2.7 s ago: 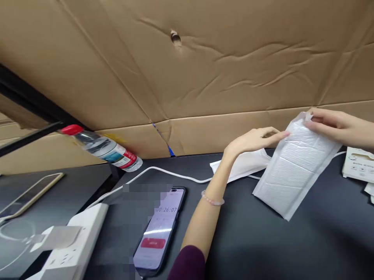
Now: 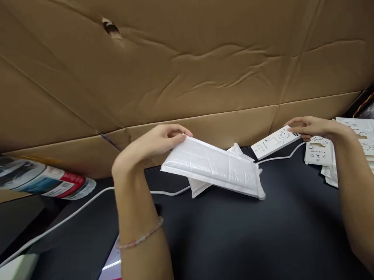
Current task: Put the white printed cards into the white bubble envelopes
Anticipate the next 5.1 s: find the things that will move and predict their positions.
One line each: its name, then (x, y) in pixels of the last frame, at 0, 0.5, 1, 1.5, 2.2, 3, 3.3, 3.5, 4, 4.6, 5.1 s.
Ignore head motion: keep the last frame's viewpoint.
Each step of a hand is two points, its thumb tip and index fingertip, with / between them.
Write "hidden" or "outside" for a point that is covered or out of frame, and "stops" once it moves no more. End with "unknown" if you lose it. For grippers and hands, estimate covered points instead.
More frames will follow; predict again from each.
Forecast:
white bubble envelope with loose tab: (213, 168) (241, 214) (241, 214) (241, 214) (241, 214) (241, 214) (248, 222) (245, 199) (243, 186) (233, 174) (230, 175)
white bubble envelope: (219, 171) (224, 163) (230, 149) (219, 129) (221, 126) (211, 170) (208, 170) stops
white Hello Kitty printed card pack: (276, 142) (263, 151) (269, 149) stops
white Hello Kitty printed card pack: hidden hidden hidden hidden (258, 124) (281, 108) (278, 110) (285, 98) (289, 92) (272, 106) (280, 112)
left hand: (190, 137)/(192, 140) (227, 163)/(218, 155) (230, 173)/(224, 149) (214, 140)/(232, 113) (213, 142)/(220, 113) (255, 170)/(250, 161) (283, 199)/(277, 191) (266, 151)/(261, 156) (245, 126)/(249, 139) (239, 115)/(243, 129) (250, 119)/(249, 138)
right hand: (286, 134)/(285, 130) (244, 147)/(249, 148) (252, 130)/(248, 133) (244, 140)/(240, 136) (255, 117)/(257, 122) (304, 88)/(301, 84) (299, 84)/(296, 82) (315, 68)/(308, 63) (335, 58)/(324, 42) (293, 78)/(288, 70) (294, 90)/(292, 74)

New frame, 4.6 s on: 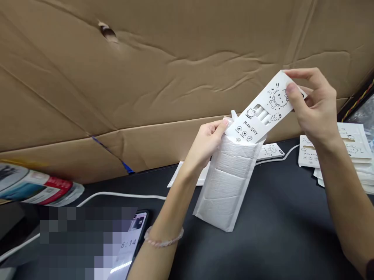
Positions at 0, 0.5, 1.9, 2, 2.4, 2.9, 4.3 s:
white bubble envelope with loose tab: (228, 177) (225, 178) (235, 158) (236, 158) (238, 185) (253, 229) (253, 229)
white bubble envelope: (202, 174) (202, 174) (202, 174) (202, 174) (202, 174) (209, 172) (201, 149)
white Hello Kitty printed card pack: (269, 152) (269, 152) (269, 152) (269, 152) (269, 152) (262, 153) (269, 96)
white Hello Kitty printed card pack: (266, 111) (273, 117) hidden hidden hidden hidden hidden
left hand: (234, 119)/(239, 133) (244, 123)/(244, 141) (236, 128)/(234, 127) (240, 132)/(236, 124) (221, 118)/(233, 128) (230, 169)/(226, 155) (211, 111)/(213, 126)
right hand: (284, 86)/(280, 78) (285, 96)/(283, 81) (250, 124)/(245, 130) (247, 130)/(242, 122) (253, 147)/(251, 146) (254, 160)/(259, 149) (278, 98)/(293, 96)

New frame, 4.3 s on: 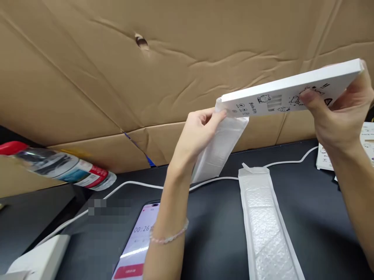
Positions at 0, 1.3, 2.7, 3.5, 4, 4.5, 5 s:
white bubble envelope with loose tab: (265, 226) (265, 226) (265, 226) (263, 199) (268, 138) (260, 133) (261, 117)
white bubble envelope: (219, 145) (234, 135) (219, 154) (210, 181) stops
left hand: (229, 109)/(230, 124) (225, 89)/(243, 102) (223, 118)/(217, 127) (241, 141)/(239, 149) (253, 159)/(250, 154) (241, 133)/(236, 130) (218, 110)/(217, 114)
right hand: (299, 96)/(315, 94) (243, 136)/(243, 111) (254, 134)/(249, 144) (257, 145)/(260, 148) (282, 107)/(285, 99) (276, 138)/(271, 136) (282, 115)/(280, 109)

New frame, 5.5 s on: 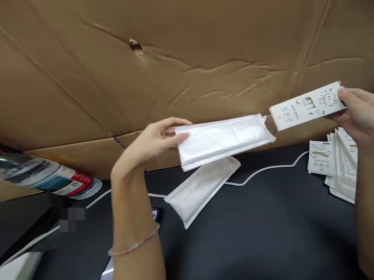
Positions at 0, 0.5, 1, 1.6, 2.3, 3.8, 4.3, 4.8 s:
white bubble envelope with loose tab: (225, 141) (256, 182) stops
white bubble envelope: (202, 188) (204, 184) (208, 175) (216, 170) (210, 168) (207, 153) (205, 174) (205, 174)
white Hello Kitty printed card pack: hidden hidden hidden hidden hidden (285, 117) (284, 132) (285, 128)
white Hello Kitty printed card pack: (308, 106) (266, 171) (265, 179) (265, 179) (265, 179) (265, 179) (265, 179) (263, 166)
left hand: (196, 135)/(196, 128) (221, 165)/(214, 165) (224, 161)/(218, 159) (233, 159)/(228, 149) (236, 156)/(230, 148) (188, 147)/(180, 153) (267, 165)/(255, 163) (269, 179)/(260, 153)
right hand: (333, 94)/(327, 93) (265, 150)/(261, 149) (237, 151)/(232, 154) (242, 160)/(246, 163) (238, 165)/(242, 164) (303, 102)/(300, 107) (293, 108)/(290, 113) (296, 106)/(293, 110)

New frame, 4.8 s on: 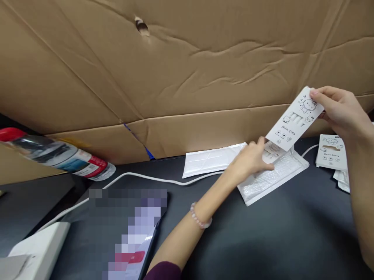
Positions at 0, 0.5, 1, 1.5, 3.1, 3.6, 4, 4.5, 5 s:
white bubble envelope with loose tab: (271, 176) (271, 176) (260, 182) (260, 157) hidden hidden (240, 150) (248, 141) (242, 154)
white Hello Kitty printed card pack: (295, 119) (295, 118) (293, 118) (295, 119) (276, 116) (267, 122) (252, 110) hidden hidden
white Hello Kitty printed card pack: (270, 156) (218, 159) stops
left hand: (274, 170)/(266, 144) (253, 151)/(249, 148) (276, 174)/(265, 148) (263, 126)/(270, 134) unknown
right hand: (309, 95)/(306, 99) (308, 93)/(305, 99) (307, 92)/(304, 98) (307, 89)/(303, 96) (294, 93)/(289, 100) (278, 100)/(277, 106) (261, 110)/(256, 110) (257, 116)/(258, 100) (254, 124)/(247, 119)

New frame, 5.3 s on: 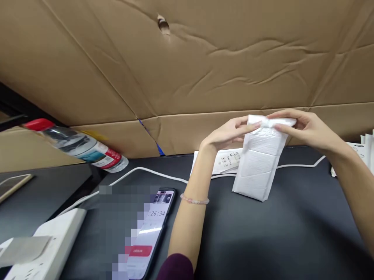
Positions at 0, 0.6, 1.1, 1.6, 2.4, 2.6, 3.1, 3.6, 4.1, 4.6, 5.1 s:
white bubble envelope with loose tab: (261, 158) (273, 156) (276, 174) (280, 174) stops
white bubble envelope: (216, 163) (216, 163) (216, 163) (227, 162) (230, 153) (230, 150) (246, 145) (249, 138) (259, 135) (275, 123) (271, 142)
white Hello Kitty printed card pack: (228, 161) (228, 161) (247, 153) (272, 133) (283, 125) (289, 123) (297, 115) (303, 102) (296, 108) hidden hidden
left hand: (264, 125)/(268, 125) (265, 126)/(261, 129) (244, 167)/(243, 151) (258, 162)/(252, 142) (255, 149)/(250, 137) (257, 147)/(253, 131) (263, 128)/(261, 128) (257, 105)/(255, 113) (264, 102)/(261, 110) (255, 92)/(253, 99) (262, 112)/(259, 104)
right hand: (273, 126)/(266, 121) (286, 126)/(286, 132) (280, 140)/(284, 145) (283, 120)/(282, 121) (297, 111)/(297, 114) (301, 109)/(300, 111) (307, 96)/(302, 97) (314, 88)/(312, 76) (287, 111)/(282, 107) (275, 118)/(284, 87) (281, 122)/(271, 111)

